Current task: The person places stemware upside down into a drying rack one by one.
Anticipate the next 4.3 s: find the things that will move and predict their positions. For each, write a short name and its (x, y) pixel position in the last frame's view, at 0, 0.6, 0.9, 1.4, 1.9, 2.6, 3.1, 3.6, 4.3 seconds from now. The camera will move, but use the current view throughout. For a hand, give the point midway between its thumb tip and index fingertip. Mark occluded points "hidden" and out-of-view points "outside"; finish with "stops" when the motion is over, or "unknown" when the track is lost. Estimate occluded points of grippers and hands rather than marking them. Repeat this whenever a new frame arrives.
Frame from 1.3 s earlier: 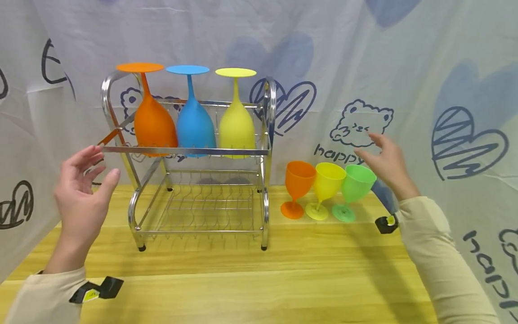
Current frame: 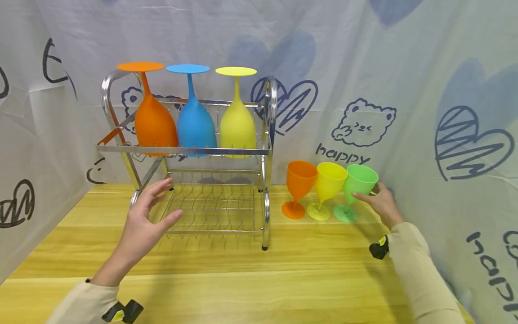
green plastic goblet: (357, 186) (360, 188) (364, 189) (338, 202) (306, 215) (291, 229) (291, 229) (280, 200) (283, 200)
left hand: (179, 195) (182, 198) (190, 199) (217, 196) (248, 200) (278, 221) (274, 224) (250, 198) (248, 196)
right hand: (356, 185) (362, 184) (366, 185) (338, 193) (307, 206) (285, 222) (283, 224) (291, 227) (285, 199)

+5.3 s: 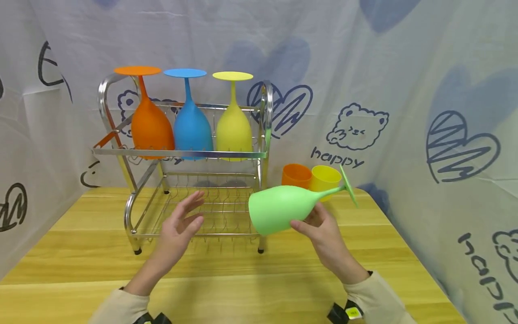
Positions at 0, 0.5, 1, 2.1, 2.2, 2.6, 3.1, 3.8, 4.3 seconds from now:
green plastic goblet: (293, 206) (292, 208) (281, 207) (204, 211) (199, 208) (178, 202) (162, 205) (158, 211) (158, 211)
left hand: (203, 202) (124, 194) (128, 200) (133, 203) stops
right hand: (289, 205) (287, 207) (280, 205) (206, 211) (202, 208) (180, 200) (167, 204) stops

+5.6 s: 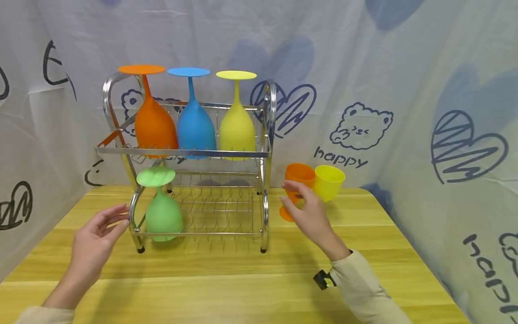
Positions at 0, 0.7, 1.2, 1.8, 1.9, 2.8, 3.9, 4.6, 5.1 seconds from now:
yellow plastic goblet: (327, 186) (327, 186) (326, 186) (334, 189) (336, 188) (304, 207) (277, 236) (273, 212) (279, 209)
left hand: (136, 210) (163, 207) (187, 210) (193, 213) (194, 213) (212, 217) (268, 230) (248, 210) (248, 207)
right hand: (279, 189) (335, 173) (324, 181) (332, 184) (333, 185) (302, 205) (271, 235) (283, 223) (280, 208)

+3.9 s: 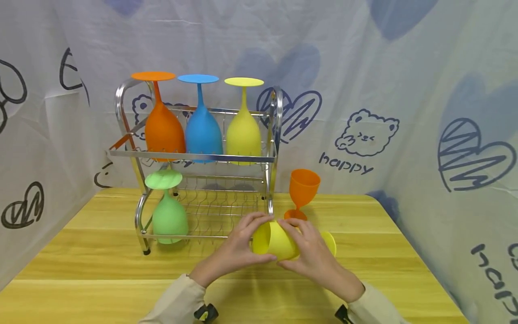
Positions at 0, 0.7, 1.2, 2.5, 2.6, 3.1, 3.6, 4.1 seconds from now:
yellow plastic goblet: (282, 240) (278, 216) (284, 214) (286, 218) (286, 218) (279, 216) (262, 212) (230, 207)
left hand: (272, 234) (253, 214) (253, 211) (129, 194) (124, 193) (140, 205) stops
right hand: (275, 239) (287, 228) (285, 212) (287, 215) (286, 216) (279, 216) (264, 212) (232, 205)

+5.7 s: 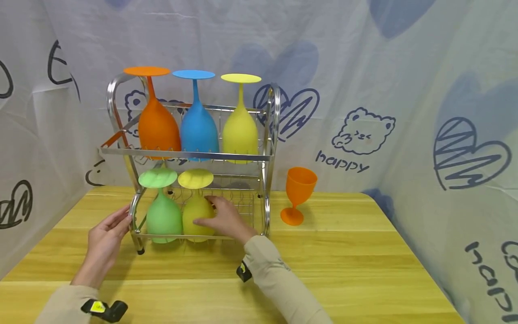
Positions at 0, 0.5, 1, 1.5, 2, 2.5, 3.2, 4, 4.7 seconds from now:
orange plastic goblet: (299, 190) (299, 190) (299, 190) (299, 190) (299, 190) (298, 189) (300, 193) (296, 206) (291, 225)
left hand: (137, 206) (137, 206) (132, 204) (140, 200) (168, 198) (195, 205) (204, 212) (226, 210) (269, 220)
right hand: (200, 206) (204, 202) (221, 199) (277, 188) (307, 180) (302, 184) (303, 188) (297, 201) (285, 220)

